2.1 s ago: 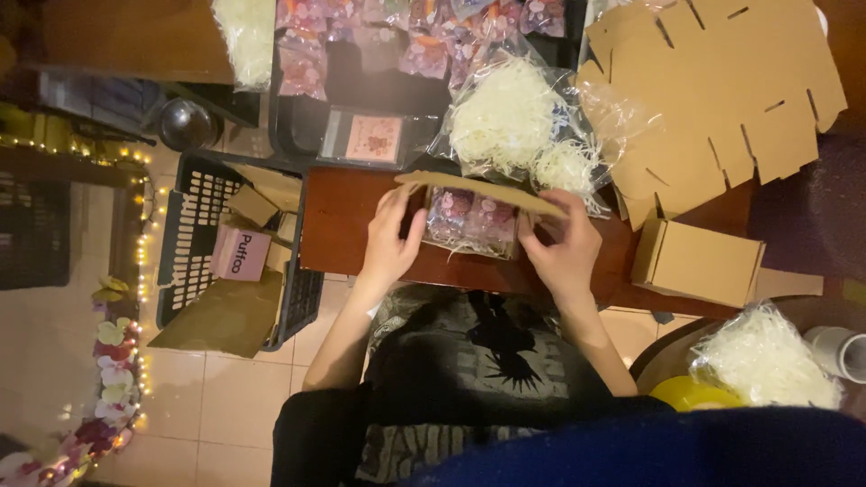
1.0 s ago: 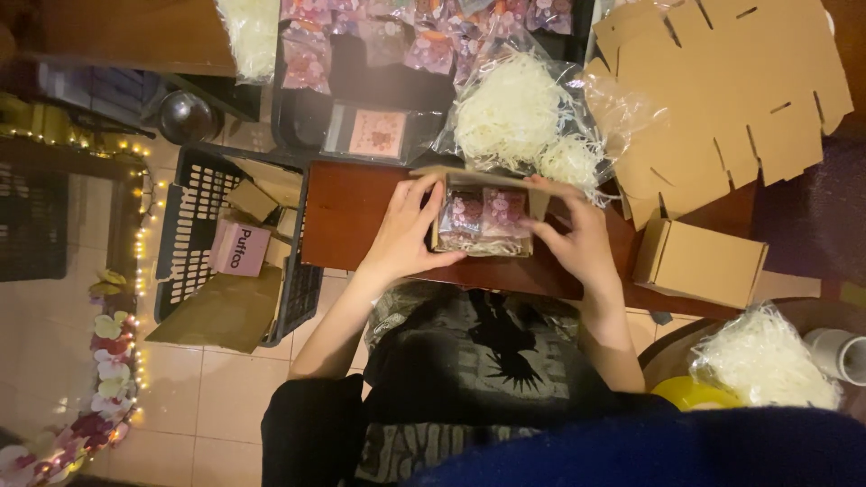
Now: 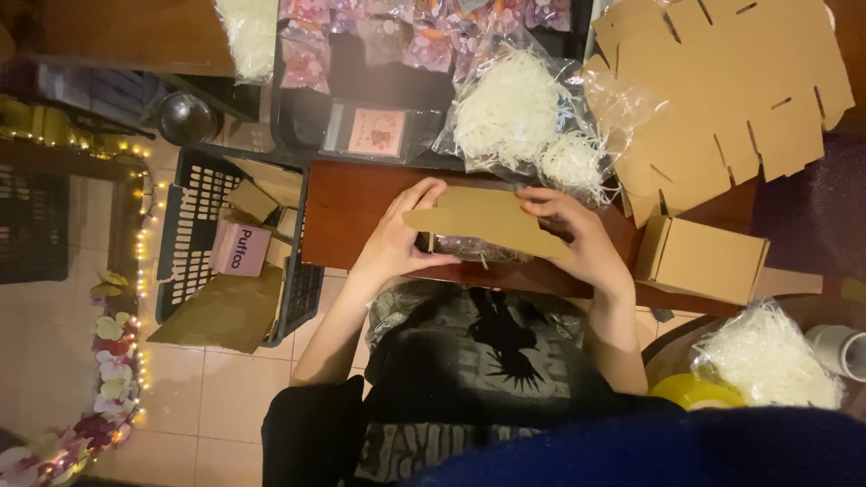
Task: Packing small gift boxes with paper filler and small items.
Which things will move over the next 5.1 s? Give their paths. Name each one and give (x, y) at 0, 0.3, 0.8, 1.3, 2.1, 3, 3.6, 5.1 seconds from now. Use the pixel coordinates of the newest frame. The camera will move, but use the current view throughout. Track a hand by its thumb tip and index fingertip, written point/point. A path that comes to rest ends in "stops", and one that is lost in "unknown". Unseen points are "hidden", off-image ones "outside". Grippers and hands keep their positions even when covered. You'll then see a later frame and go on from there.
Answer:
left hand: (455, 263)/(440, 186) (470, 260)/(452, 184) (461, 228)/(450, 192) (474, 239)/(445, 202) (468, 236)/(429, 176) (467, 242)/(424, 177) (466, 236)/(422, 175) (460, 235)/(420, 176)
right hand: (527, 241)/(525, 209) (533, 247)/(531, 201) (514, 266)/(521, 200) (516, 243)/(532, 196) (524, 227)/(543, 176) (523, 229)/(548, 171) (526, 230)/(545, 195) (517, 229)/(528, 210)

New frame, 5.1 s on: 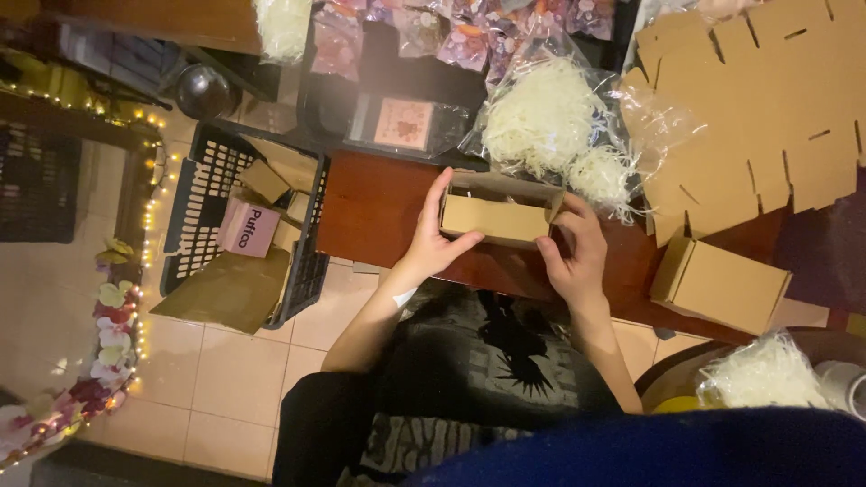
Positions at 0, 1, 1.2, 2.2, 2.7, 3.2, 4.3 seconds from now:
small cardboard gift box with pink packets: (497, 214) (497, 222) (496, 224) (509, 248) (718, 278) (771, 279) (774, 272)
small clump of white paper filler: (601, 177) (601, 177) (601, 177) (601, 177) (601, 177) (601, 177) (583, 159)
left hand: (480, 235)/(447, 171) (483, 241)/(458, 178) (483, 242)/(462, 194) (482, 260)/(475, 221) (640, 324)/(682, 314) (684, 317)/(746, 243) (594, 223)/(628, 203)
right hand: (540, 234)/(554, 216) (532, 245)/(557, 208) (531, 247)/(554, 221) (541, 265)/(540, 224) (707, 324)/(751, 267) (802, 284)/(818, 276) (845, 313)/outside

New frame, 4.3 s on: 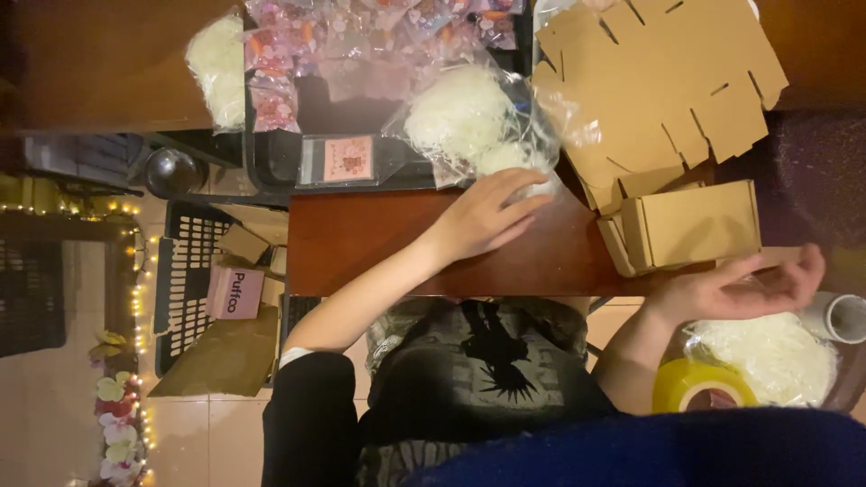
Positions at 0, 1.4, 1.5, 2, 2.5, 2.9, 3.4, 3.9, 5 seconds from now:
foldable die-cut cardboard box: (656, 88) (656, 84) (646, 77) (469, 115) (442, 192) (448, 188) (453, 194) (464, 200) (438, 189)
open clear bag of shredded white paper: (463, 119) (419, 112) (403, 118) (390, 112) (368, 101) stops
small clump of white paper filler: (507, 160) (487, 148) (473, 177) hidden hidden hidden hidden hidden hidden
left hand: (528, 216)/(549, 192) (481, 163)/(459, 112) (465, 153)/(430, 90) (380, 170)/(364, 137) (365, 204)/(358, 164) (350, 169)/(355, 152) (356, 171)/(368, 169) (386, 194)/(380, 155) (389, 204)/(350, 155)
right hand: (767, 251)/(803, 253) (685, 186)/(690, 152) (710, 196)/(722, 151) (560, 170)/(593, 137) (488, 169)/(505, 110) (540, 144)/(530, 123) (544, 145)/(545, 110) (506, 131)/(503, 101) (466, 229)/(479, 141)

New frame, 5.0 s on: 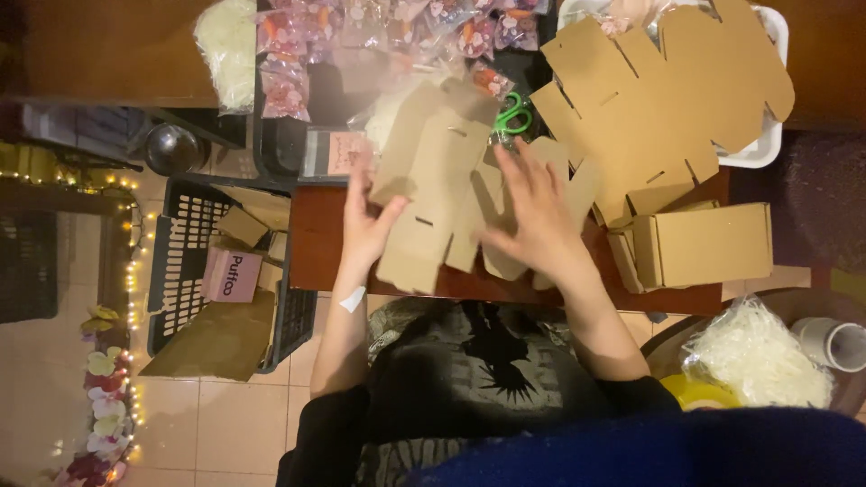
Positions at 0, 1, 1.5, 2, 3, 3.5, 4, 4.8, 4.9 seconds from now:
foldable die-cut cardboard box: (453, 189) (458, 212) (458, 216) (459, 212) (465, 216) (464, 216) (462, 215) (453, 211) (452, 215)
left hand: (404, 202)/(366, 151) (437, 283)/(416, 176) (440, 274)/(428, 166) (463, 257)/(441, 179) (468, 266)/(435, 188) (468, 268)/(425, 179) (433, 209)/(418, 159) (413, 195)/(402, 163) (389, 191)/(398, 166)
right hand: (481, 232)/(501, 143) (487, 254)/(482, 186) (480, 249)/(476, 183) (475, 237)/(465, 172) (469, 233)/(466, 199) (488, 234)/(502, 219) (479, 247)/(491, 234) (482, 252)/(487, 252) (482, 249)/(486, 250)

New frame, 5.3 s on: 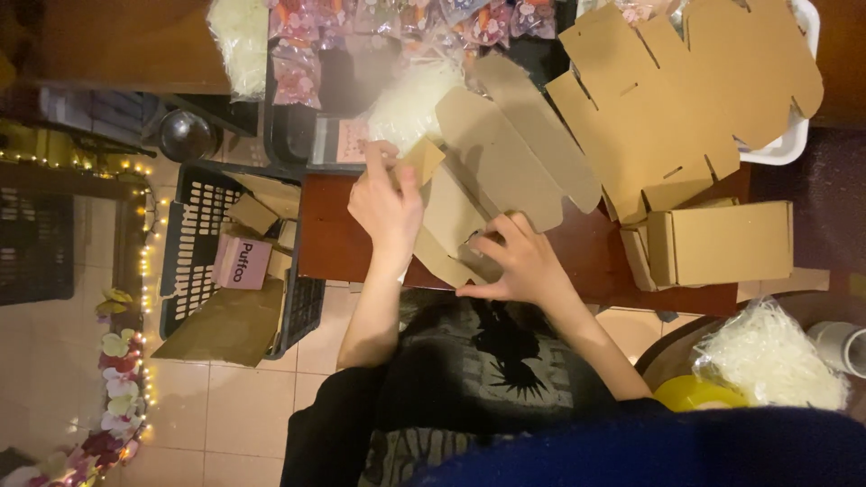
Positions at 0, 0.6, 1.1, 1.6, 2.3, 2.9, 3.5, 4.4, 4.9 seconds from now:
foldable die-cut cardboard box: (463, 203) (463, 200) (464, 201) (463, 203) (468, 206) (478, 214) (476, 215) (491, 223) (384, 223)
open clear bag of shredded white paper: (411, 106) (411, 106) (411, 106) (411, 106) (411, 106) (411, 106) (411, 106) (411, 106) (471, 127)
left hand: (403, 163)/(394, 149) (429, 180)/(415, 147) (440, 191)/(417, 150) (422, 172)/(418, 157) (431, 187)/(415, 181) (442, 195)/(439, 187) (441, 198)/(442, 198) (463, 215)/(463, 199) (335, 219)/(337, 207)
right hand: (462, 291)/(475, 247) (480, 250)/(478, 242) (480, 252)/(480, 244) (477, 253)/(475, 246) (539, 214)/(561, 181) (535, 224)/(557, 178) (515, 234)/(521, 185) (523, 210)/(537, 182) (527, 205)/(578, 157)

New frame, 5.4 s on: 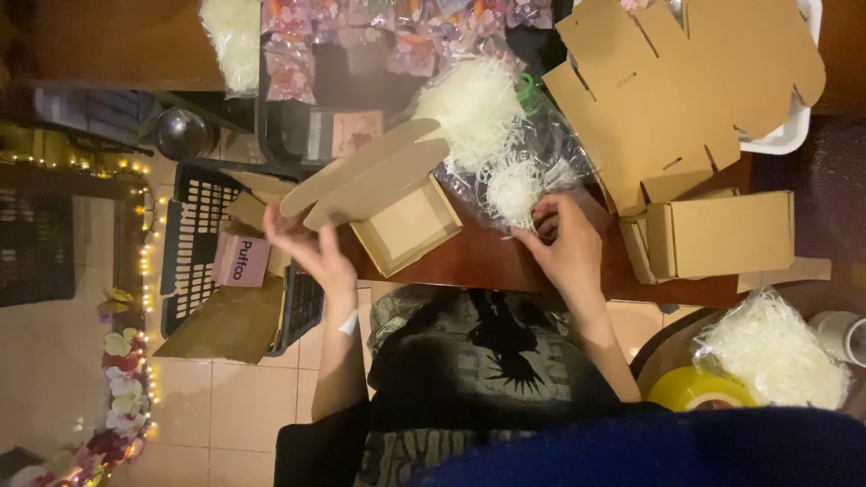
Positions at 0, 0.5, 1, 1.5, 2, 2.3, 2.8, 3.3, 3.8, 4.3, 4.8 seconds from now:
foldable die-cut cardboard box: (396, 212) (406, 218) (406, 218) (406, 218) (406, 218) (406, 218) (406, 218) (408, 221) (415, 227) stops
small clump of white paper filler: (514, 191) (535, 178) (536, 185) (542, 201) (568, 225) (591, 206) (597, 186) (434, 232) (439, 241) (423, 245) (424, 247)
left hand: (342, 218)/(277, 201) (512, 248)/(516, 194) (507, 239)/(510, 182) (501, 234)/(504, 175) (499, 233)/(499, 172) (503, 236)/(502, 178) (502, 239)/(497, 188) (424, 250)/(402, 236) (440, 271)/(423, 251) (439, 285)/(405, 255) (435, 286)/(408, 246)
right hand: (514, 231)/(539, 211) (553, 213)/(564, 204) (545, 216)/(558, 204) (549, 240)/(567, 208) (607, 237)/(599, 217) (615, 216)/(619, 199) (625, 185)/(631, 172) (456, 225)/(439, 214) (463, 240)/(462, 227) (446, 253)/(430, 236) (455, 256)/(453, 254)

